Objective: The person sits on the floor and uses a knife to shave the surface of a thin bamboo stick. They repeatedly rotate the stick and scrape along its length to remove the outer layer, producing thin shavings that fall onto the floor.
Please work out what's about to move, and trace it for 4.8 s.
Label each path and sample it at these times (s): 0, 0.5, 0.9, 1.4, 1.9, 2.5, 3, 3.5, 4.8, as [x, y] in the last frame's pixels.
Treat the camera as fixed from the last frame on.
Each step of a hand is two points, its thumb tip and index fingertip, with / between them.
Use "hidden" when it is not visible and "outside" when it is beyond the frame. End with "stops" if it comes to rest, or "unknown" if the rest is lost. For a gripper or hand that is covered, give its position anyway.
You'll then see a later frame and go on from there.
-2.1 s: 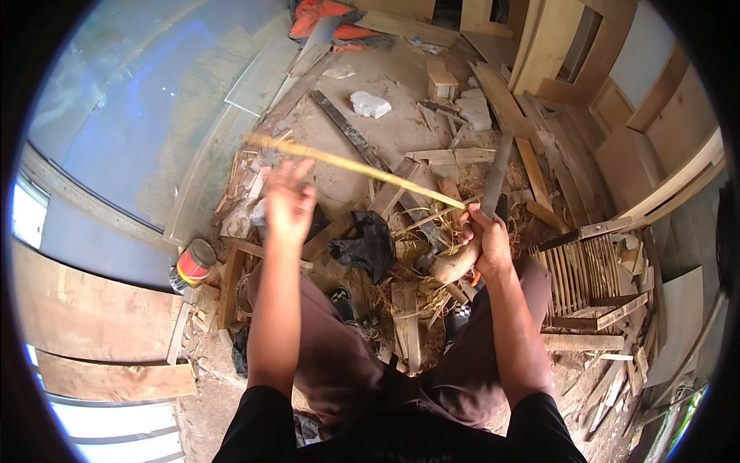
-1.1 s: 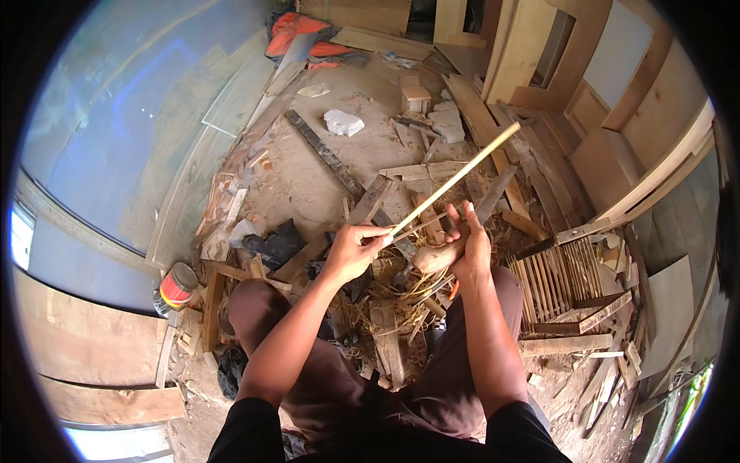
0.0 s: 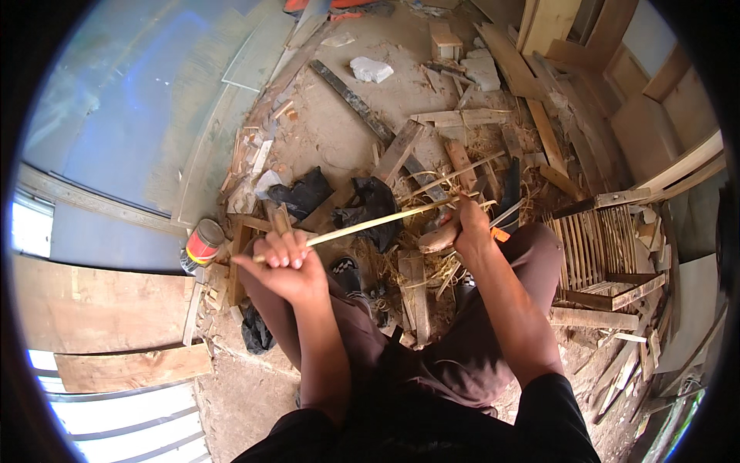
thin bamboo stick: [358, 227] [349, 259] [359, 259] [359, 267] [354, 264] [361, 264] [365, 259] [367, 257] [353, 255]
long knife with wooden handle: [472, 215] [501, 221] [479, 214] [374, 270] [370, 268] [377, 262] [389, 274] [388, 267] [413, 283]
left hand: [230, 258]/[273, 266] [289, 252]/[317, 277] [307, 245]/[330, 269] [300, 247]/[326, 282] [293, 240]/[316, 278] [304, 237]/[328, 275] [302, 236]/[326, 275] [294, 236]/[319, 272] [280, 230]/[306, 263]
right hand: [461, 192]/[456, 197] [492, 202]/[484, 206] [478, 209]/[468, 228] [392, 313]/[387, 293] [389, 312]/[386, 288] [395, 312]/[390, 286] [405, 305]/[402, 287] [399, 296]/[397, 280] [413, 291]/[412, 286]

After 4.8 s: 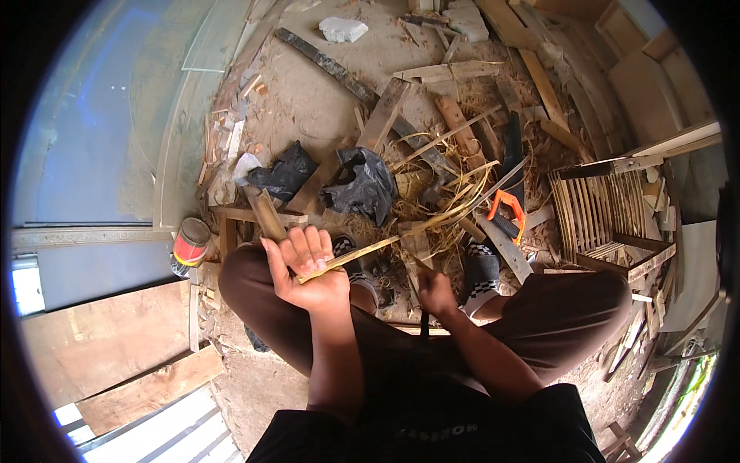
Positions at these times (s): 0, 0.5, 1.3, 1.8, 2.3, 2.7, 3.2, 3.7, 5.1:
thin bamboo stick: [350, 257] [350, 258] [371, 259] [374, 258] [374, 255] [372, 251] [371, 252] [373, 252] [358, 251]
long knife with wooden handle: [416, 262] [423, 255] [365, 253] [366, 251] [384, 258] [355, 255] [389, 256] [407, 262] [412, 259]
left hand: [259, 242]/[297, 276] [250, 253]/[288, 281] [285, 279]/[335, 296] [294, 272]/[336, 299] [294, 268]/[334, 295] [285, 262]/[328, 289] [288, 263]/[332, 286] [284, 263]/[330, 283] [267, 264]/[316, 277]
right hand: [418, 271]/[415, 265] [419, 265]/[418, 262] [394, 285]/[387, 259] [394, 285]/[387, 264] [402, 279]/[398, 268] [391, 282]/[383, 264] [401, 277]/[400, 263] [409, 269]/[407, 276] [414, 260]/[414, 284]

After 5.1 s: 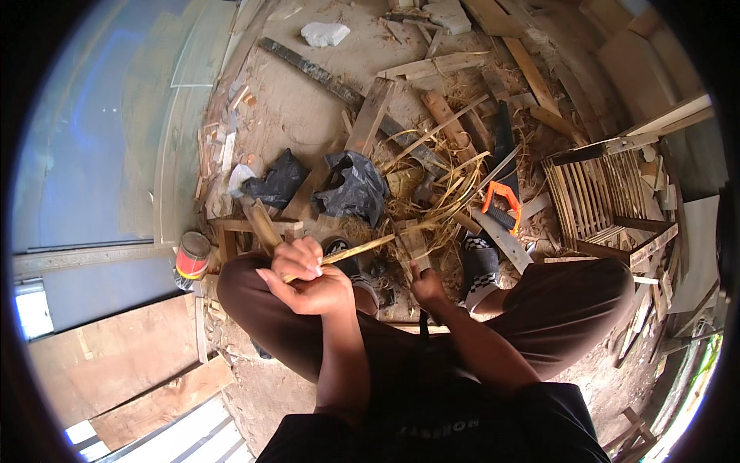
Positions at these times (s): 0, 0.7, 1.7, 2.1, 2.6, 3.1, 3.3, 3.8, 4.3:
thin bamboo stick: [345, 255] [349, 254] [351, 257] [348, 260] [302, 140] [342, 120] [341, 136] [347, 139] [280, 121]
long knife with wooden handle: [409, 257] [381, 244] [420, 255] [418, 249] [506, 152] [541, 113] [540, 123] [541, 127] [566, 131]
left hand: [256, 273]/[305, 282] [263, 272]/[308, 285] [262, 273]/[306, 285] [251, 281]/[296, 292] [138, 195]/[167, 218] [154, 197]/[178, 212] [149, 206]/[174, 222] [145, 209]/[170, 224] [130, 238]/[157, 237]
right hand: [412, 258]/[414, 282] [400, 268]/[402, 277] [423, 262]/[430, 281] [424, 258]/[431, 271] [499, 177]/[505, 195] [517, 101]/[499, 112] [504, 110]/[499, 115] [511, 115]/[506, 119] [545, 107]/[539, 112]

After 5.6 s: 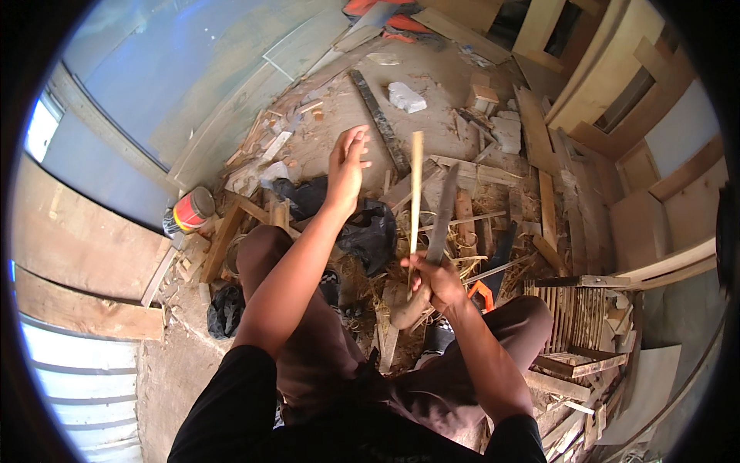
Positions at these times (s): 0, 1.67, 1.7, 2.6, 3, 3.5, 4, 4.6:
thin bamboo stick: [415, 208] [365, 275] [367, 275] [366, 283] [370, 284] [374, 287] [370, 281] [368, 281]
long knife with wooden handle: [437, 245] [491, 264] [492, 264] [405, 297] [385, 306] [386, 306] [392, 300] [396, 286]
left hand: [359, 133]/[372, 134] [348, 265]/[346, 280] [353, 266]/[350, 281] [358, 273]/[359, 287] [345, 271]/[359, 293] [346, 272]/[354, 302] [326, 262]/[352, 298] [322, 259]/[345, 298]
right hand: [414, 256]/[412, 255] [486, 251]/[478, 256] [487, 251]/[479, 256] [407, 318]/[405, 305] [391, 326]/[391, 310] [393, 323]/[392, 309] [395, 322]/[396, 308] [399, 311]/[398, 297]

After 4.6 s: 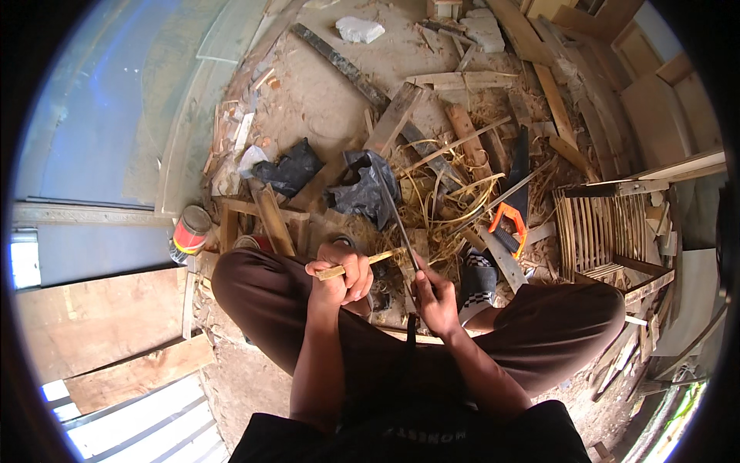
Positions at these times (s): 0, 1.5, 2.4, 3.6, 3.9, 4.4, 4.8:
long knife with wooden handle: [407, 244] [419, 261] [432, 263] [407, 271] [416, 275] [454, 275] [452, 272]
left hand: [298, 260]/[346, 286] [288, 269]/[337, 284] [267, 284]/[323, 290] [277, 296]/[333, 292] [275, 293]/[330, 289] [275, 290]/[328, 288] [264, 298]/[318, 286]
right hand: [417, 273]/[413, 255] [424, 272]/[424, 276] [435, 272]/[433, 261] [429, 293]/[425, 279] [433, 290]/[431, 278] [453, 283]/[454, 282] [450, 281]/[452, 282]

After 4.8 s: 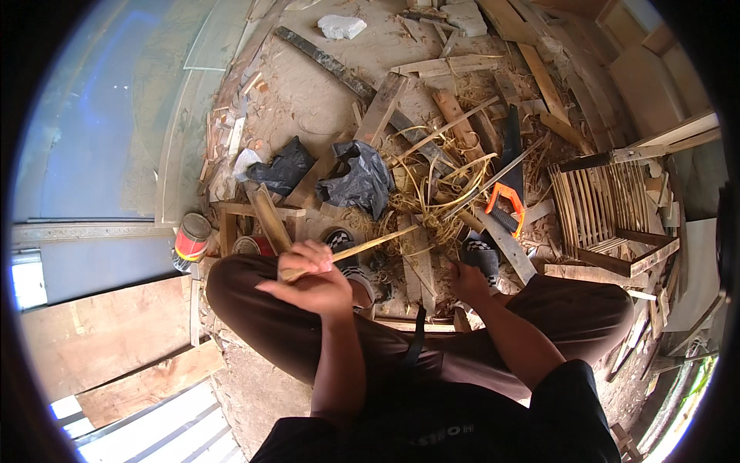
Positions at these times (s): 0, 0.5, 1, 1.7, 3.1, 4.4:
thin bamboo stick: [353, 250] [366, 263] [361, 261] [373, 255] [367, 252] [371, 249]
long knife with wooden handle: [452, 257] [397, 255] [357, 259] [384, 244] [404, 252] [413, 260]
left hand: [257, 289]/[310, 273] [271, 271]/[313, 302] [263, 266]/[305, 297] [283, 259]/[327, 291] [278, 253]/[321, 282] [280, 277]/[337, 291]
right hand: [450, 266]/[453, 267] [408, 268]/[411, 283] [383, 295]/[386, 297] [401, 269]/[407, 287] [414, 259]/[418, 279] [414, 265]/[419, 293]

